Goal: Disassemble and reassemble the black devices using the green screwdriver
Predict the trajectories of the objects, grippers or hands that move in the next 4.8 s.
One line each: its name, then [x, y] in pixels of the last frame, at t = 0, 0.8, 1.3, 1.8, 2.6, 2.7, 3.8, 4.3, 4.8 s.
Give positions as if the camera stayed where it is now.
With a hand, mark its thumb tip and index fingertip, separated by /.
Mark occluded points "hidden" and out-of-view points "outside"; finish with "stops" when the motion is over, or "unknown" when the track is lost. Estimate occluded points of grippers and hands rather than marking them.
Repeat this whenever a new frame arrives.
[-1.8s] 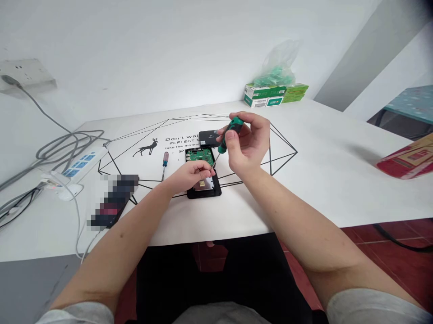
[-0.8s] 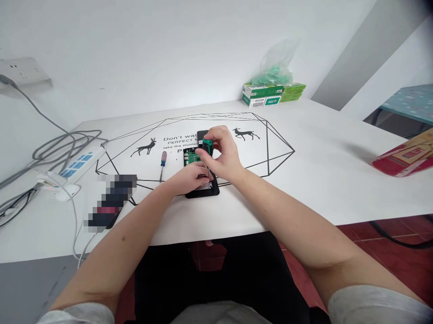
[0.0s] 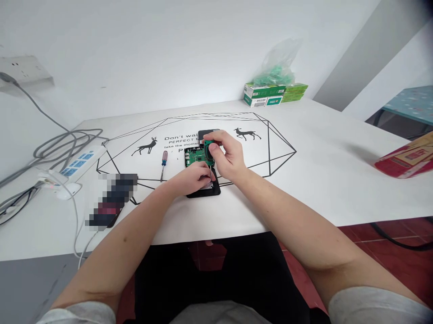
left hand: [206, 178]/[213, 184] [206, 177]/[211, 181] [193, 178]/[186, 156] unknown
right hand: [211, 144]/[202, 141] [205, 147]/[210, 143] [214, 145]/[200, 142] [213, 142]/[205, 141] [212, 143]/[198, 140] [213, 139]/[200, 138] [199, 149]/[201, 140] [206, 142]/[206, 139] [210, 142]/[209, 142]

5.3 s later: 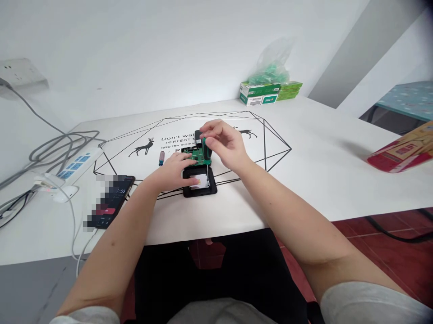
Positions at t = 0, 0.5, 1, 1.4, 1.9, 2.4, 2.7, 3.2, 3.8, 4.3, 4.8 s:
green and black screwdriver: [206, 151] [207, 150] [209, 148] [199, 149] [220, 143] [225, 150] stops
black device cover with label: [200, 181] [200, 181] [200, 181] [200, 181] [201, 181] [174, 146] [174, 144] [189, 151] [196, 163] stops
black device base with green circuit board: [196, 157] [196, 157] [196, 157] [196, 157] [196, 157] [195, 158] [195, 167] [199, 171] [197, 177] stops
left hand: [200, 183]/[197, 165] [201, 190]/[199, 182] [202, 190]/[198, 182] [202, 188]/[198, 183] [204, 186]/[201, 181] [170, 138]/[179, 144] [169, 137]/[174, 143] [190, 154]/[180, 141] [193, 179]/[192, 154] [192, 184]/[192, 158] [193, 185]/[193, 161]
right hand: [204, 141]/[210, 141] [197, 146]/[207, 140] [196, 143]/[205, 138] [191, 154]/[191, 140] [219, 147]/[219, 140] [201, 165]/[199, 162] [199, 172]/[208, 176] [196, 162]/[187, 144] [201, 180]/[190, 152] [201, 182]/[189, 157] [201, 183]/[189, 159]

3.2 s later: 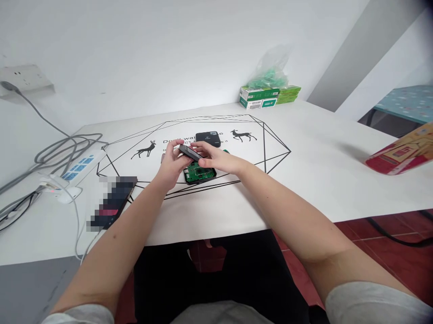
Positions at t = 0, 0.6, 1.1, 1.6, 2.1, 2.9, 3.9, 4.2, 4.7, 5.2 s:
black device cover with label: [190, 153] [197, 165] [197, 167] stops
left hand: [192, 156]/[182, 144] [194, 181]/[193, 156] [193, 186]/[193, 160] [194, 187]/[194, 163] [193, 183]/[190, 163] [192, 180]/[190, 162] [193, 179]/[190, 162] [193, 179]/[191, 161] [193, 179]/[192, 161] [197, 185]/[193, 159]
right hand: [197, 164]/[188, 146] [202, 182]/[192, 154] [202, 184]/[190, 159] [202, 185]/[190, 161] [199, 173]/[197, 162] [199, 173]/[198, 158] [195, 172]/[193, 158] [195, 171]/[194, 156] [194, 171]/[193, 156] [193, 168]/[198, 154]

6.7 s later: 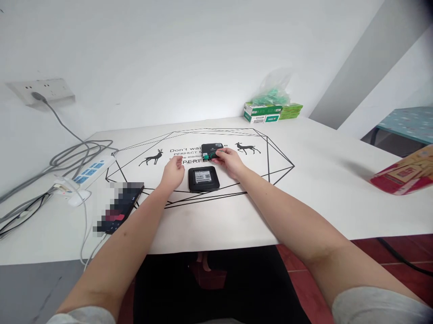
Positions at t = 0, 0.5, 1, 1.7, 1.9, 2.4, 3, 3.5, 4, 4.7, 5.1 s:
left hand: [180, 166]/[184, 158] [185, 170]/[193, 170] [186, 170]/[194, 171] [186, 171]/[194, 172] [186, 172]/[194, 172] [183, 174]/[195, 171] [170, 168]/[178, 160] [170, 168]/[178, 163] [187, 170]/[190, 168] [195, 179]/[197, 171] [194, 178]/[195, 170]

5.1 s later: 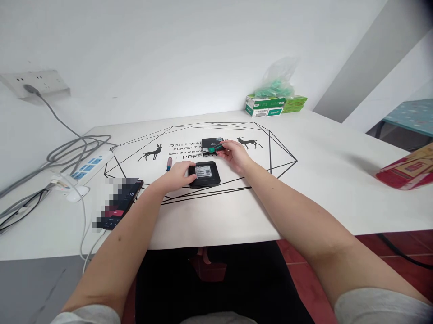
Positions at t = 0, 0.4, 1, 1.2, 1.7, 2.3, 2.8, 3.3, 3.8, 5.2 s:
green and black screwdriver: [216, 149] [214, 151] [201, 154] [196, 156] [221, 145] [228, 148] [229, 148] [233, 141] [222, 146] [220, 148]
black device cover with label: [204, 173] [204, 173] [204, 173] [204, 173] [204, 173] [204, 173] [204, 173] [209, 175] stops
black device base with green circuit board: [204, 184] [204, 184] [204, 184] [204, 184] [204, 184] [204, 184] [214, 183] [215, 185] [216, 188] [212, 190]
left hand: [194, 174]/[196, 165] [194, 168]/[192, 160] [199, 173]/[195, 176] [199, 171]/[195, 173] [199, 168]/[194, 163] [212, 185]/[210, 165] [212, 185]/[210, 166] [213, 191]/[213, 165] [214, 188]/[211, 165] [203, 198]/[196, 165]
right hand: [221, 146]/[222, 144] [219, 146]/[222, 146] [205, 158]/[207, 151] [202, 160]/[204, 153] [228, 140]/[229, 139] [234, 141]/[234, 140] [236, 140]/[235, 139] [238, 127]/[241, 127] [220, 136]/[222, 130] [222, 137]/[217, 137]

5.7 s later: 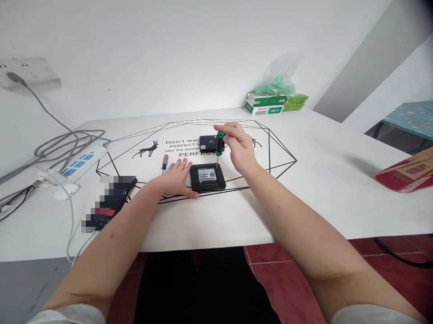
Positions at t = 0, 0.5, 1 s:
right hand: [223, 136]/[213, 130] [210, 142]/[213, 130] [219, 139]/[211, 134]

